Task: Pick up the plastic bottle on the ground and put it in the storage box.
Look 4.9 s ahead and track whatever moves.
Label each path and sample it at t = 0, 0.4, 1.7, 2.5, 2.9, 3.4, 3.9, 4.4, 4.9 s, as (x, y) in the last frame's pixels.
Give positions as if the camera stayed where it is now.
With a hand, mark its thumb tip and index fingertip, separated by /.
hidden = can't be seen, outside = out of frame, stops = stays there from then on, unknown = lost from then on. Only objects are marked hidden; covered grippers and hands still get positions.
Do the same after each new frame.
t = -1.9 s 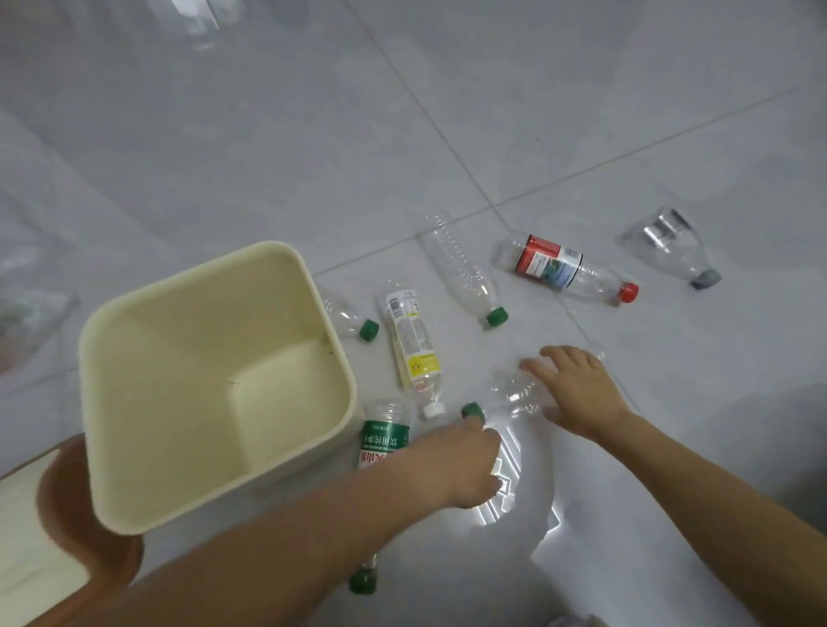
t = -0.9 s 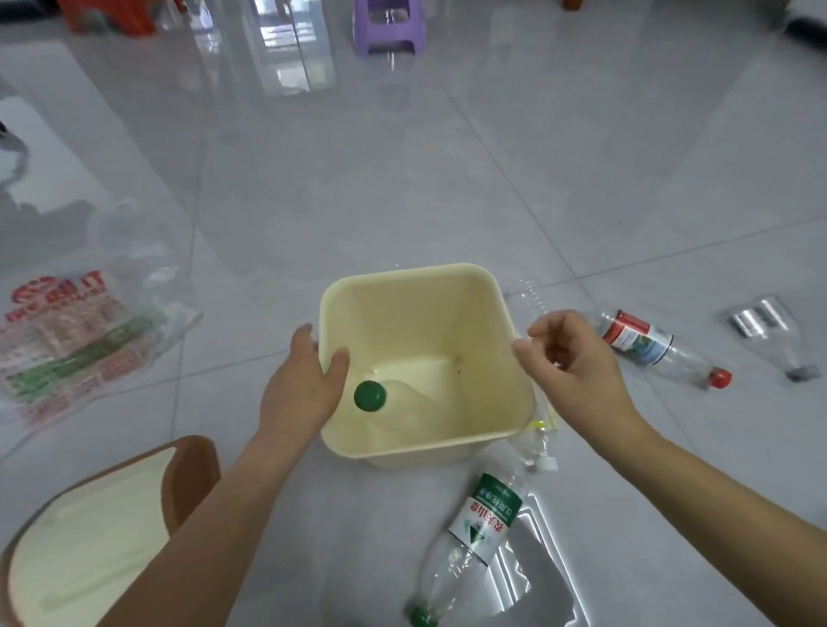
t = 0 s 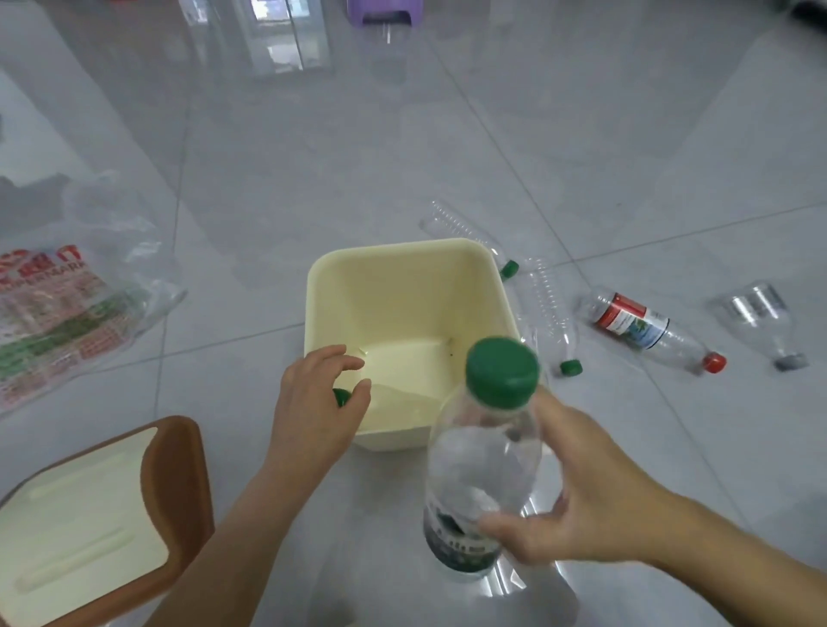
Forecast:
green-label bottle with green cap: (481, 468) (417, 342) (401, 367) (401, 367) (401, 367) (401, 367) (401, 367) (362, 390) (413, 340)
yellow-label bottle with white cap: (530, 390) (530, 390) (500, 177) (432, 351) (432, 351) (432, 351) (427, 348) (411, 321) (432, 353)
clear unlabeled bottle with green cap: (549, 317) (549, 317) (549, 317) (549, 311) (595, 247) (329, 251) (362, 284) (360, 282) (358, 307)
left hand: (365, 377)/(361, 358) (356, 380)/(315, 323) (361, 342)/(341, 312) (393, 375)/(358, 331) (392, 375)/(369, 346) (356, 267)/(308, 201) (388, 310)/(332, 236) (385, 307)/(325, 239) (373, 304)/(321, 255)
right hand: (473, 532)/(454, 413) (427, 339)/(456, 237) (491, 300)/(508, 222) (543, 340)/(571, 325) (568, 305)/(587, 277) (366, 353)/(360, 315) (417, 325)/(413, 298) (382, 381)/(349, 371) (411, 320)/(414, 322)

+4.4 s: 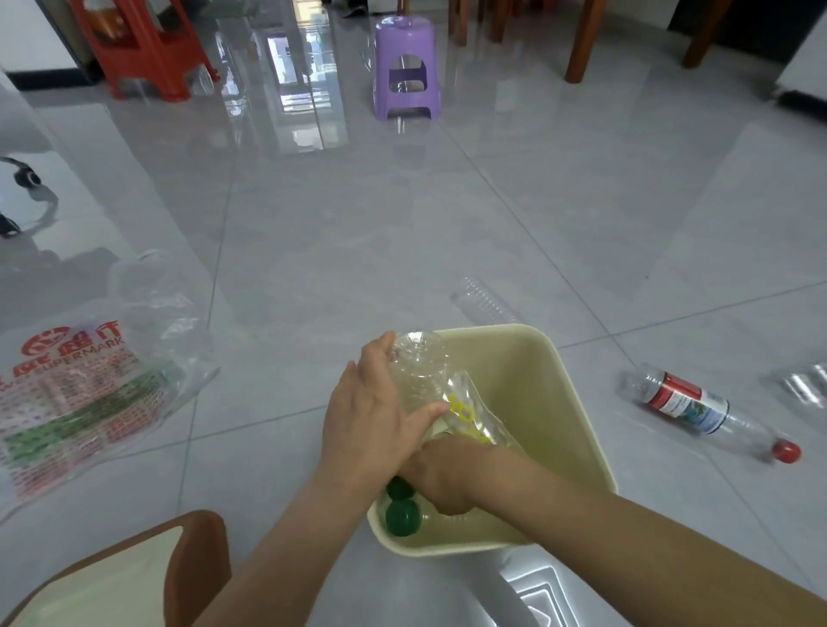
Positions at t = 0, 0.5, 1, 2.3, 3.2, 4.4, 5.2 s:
green-label bottle with green cap: (406, 483) (461, 419) stops
yellow-label bottle with white cap: (478, 420) (506, 460) (508, 469) hidden (533, 490) stops
clear unlabeled bottle with green cap: (419, 375) (412, 398) (407, 372) stops
red-label bottle with red cap: (708, 414) (708, 414) (708, 414) (703, 407) (554, 300) hidden (597, 397)
clear bottle with gray cap: (808, 390) (808, 390) (808, 390) (808, 390) hidden (816, 384) (638, 316)
left hand: (449, 404)/(385, 332) (433, 400)/(375, 344) (441, 463)/(433, 429) (678, 403)/(666, 362) (594, 305)/(540, 152) (547, 356)/(519, 360) (504, 316)/(492, 318)
right hand: (438, 481)/(398, 466) (479, 420)/(476, 418) (511, 431)/(514, 401) (723, 446)/(738, 400) (647, 323)/(585, 269) (803, 397)/outside (715, 362)/(680, 223)

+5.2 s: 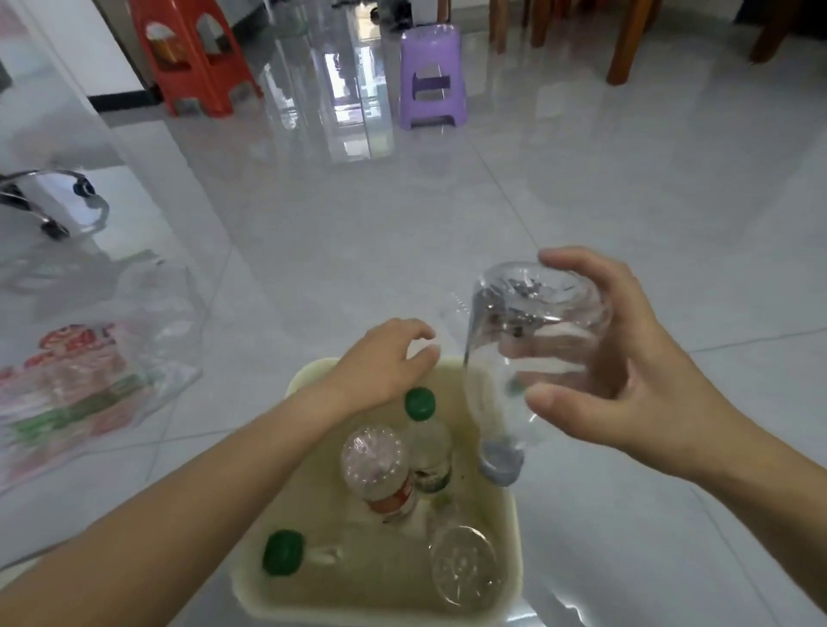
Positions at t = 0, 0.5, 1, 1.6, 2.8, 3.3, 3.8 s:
clear unlabeled bottle with green cap: (457, 317) (457, 317) (480, 339) (467, 362) (405, 451) (388, 491) (376, 493)
red-label bottle with red cap: (382, 476) (260, 484) (334, 442) (354, 422) (342, 484) (307, 490) (311, 488)
clear bottle with gray cap: (527, 362) (445, 458) stops
left hand: (439, 343)/(438, 343) (346, 454)/(361, 416) (355, 439)/(360, 408) (357, 428)/(360, 401) (370, 479)/(371, 406) (330, 460)/(329, 423) (302, 476)/(293, 481)
right hand: (538, 445)/(539, 252) (420, 430)/(439, 416) (488, 373)/(505, 331) (486, 387)/(504, 366) (366, 522)/(389, 370) (388, 529)/(395, 476) (403, 572)/(438, 515)

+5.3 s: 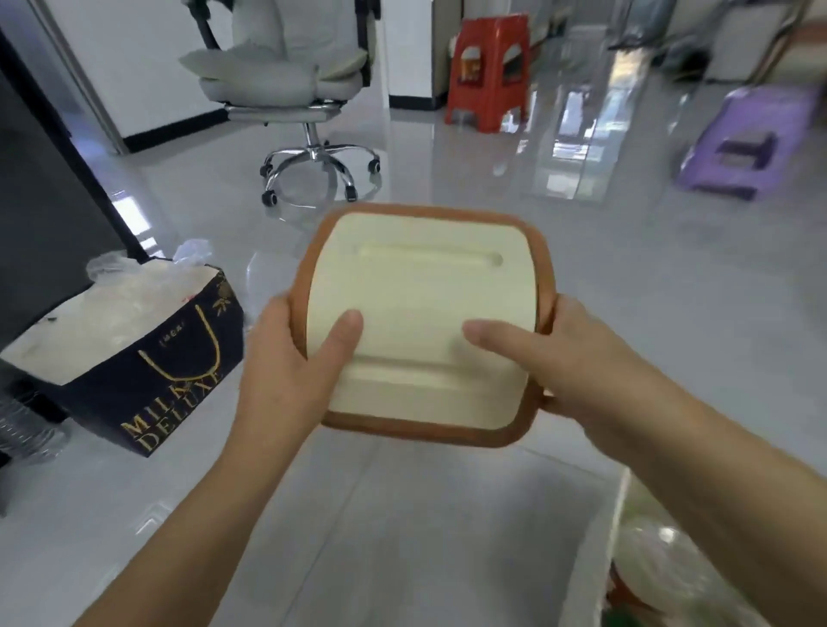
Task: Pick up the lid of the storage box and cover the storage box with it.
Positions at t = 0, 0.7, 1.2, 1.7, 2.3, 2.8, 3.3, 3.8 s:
cream plastic storage box: (659, 562) hidden hidden hidden hidden outside outside outside
cream lid with brown rim: (424, 323) hidden outside outside outside hidden hidden hidden
left hand: (357, 308)/(323, 289) outside (767, 556)/(706, 492) (699, 481)/(756, 528) (740, 463)/(721, 500) outside unknown
right hand: (459, 328)/(481, 307) outside outside outside outside unknown

